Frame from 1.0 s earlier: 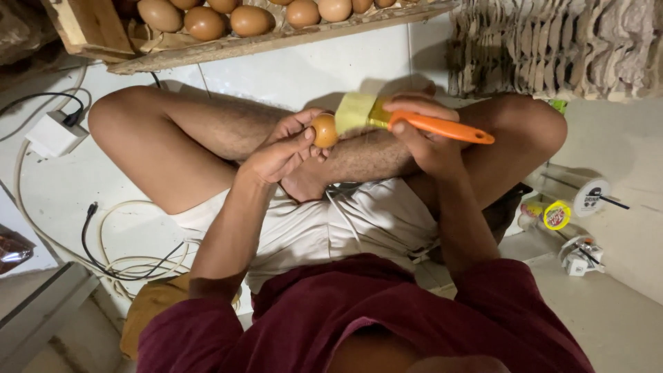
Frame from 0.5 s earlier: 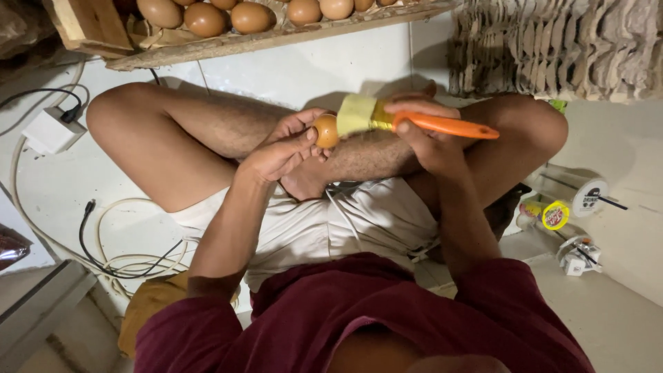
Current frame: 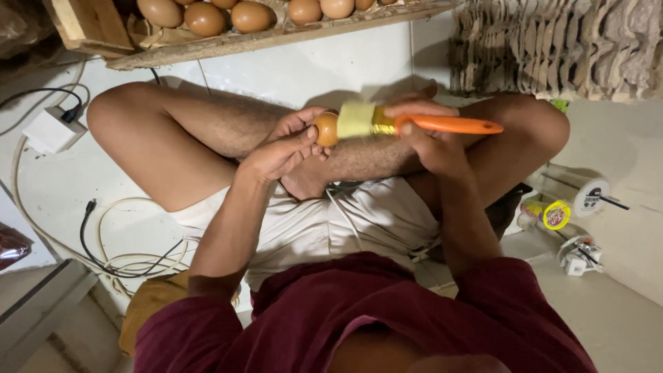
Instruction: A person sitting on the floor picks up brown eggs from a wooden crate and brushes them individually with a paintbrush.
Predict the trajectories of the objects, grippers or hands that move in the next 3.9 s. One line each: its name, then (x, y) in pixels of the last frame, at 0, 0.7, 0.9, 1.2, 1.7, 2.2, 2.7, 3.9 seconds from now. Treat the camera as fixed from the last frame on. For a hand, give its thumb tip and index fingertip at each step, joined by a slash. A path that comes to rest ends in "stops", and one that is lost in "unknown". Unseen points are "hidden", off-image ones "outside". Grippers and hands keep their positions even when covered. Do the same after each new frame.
brown egg: (326, 128) (327, 126) (326, 128) (327, 127) (327, 129) (330, 132) (336, 145) (304, 169)
orange-handled paintbrush: (418, 123) (418, 134) (418, 126) (421, 131) (420, 133) (420, 130) (418, 151) (362, 221)
left hand: (314, 130)/(333, 117) (310, 127)/(329, 115) (310, 128)/(330, 116) (312, 127)/(332, 114) (312, 130)/(332, 115) (318, 131)/(335, 118) (323, 142)/(342, 126) (301, 154)/(317, 171)
right hand: (400, 128)/(388, 116) (394, 144)/(379, 132) (396, 131)/(384, 117) (400, 137)/(385, 124) (403, 140)/(385, 129) (404, 135)/(383, 126) (398, 165)/(377, 146) (344, 227)/(344, 206)

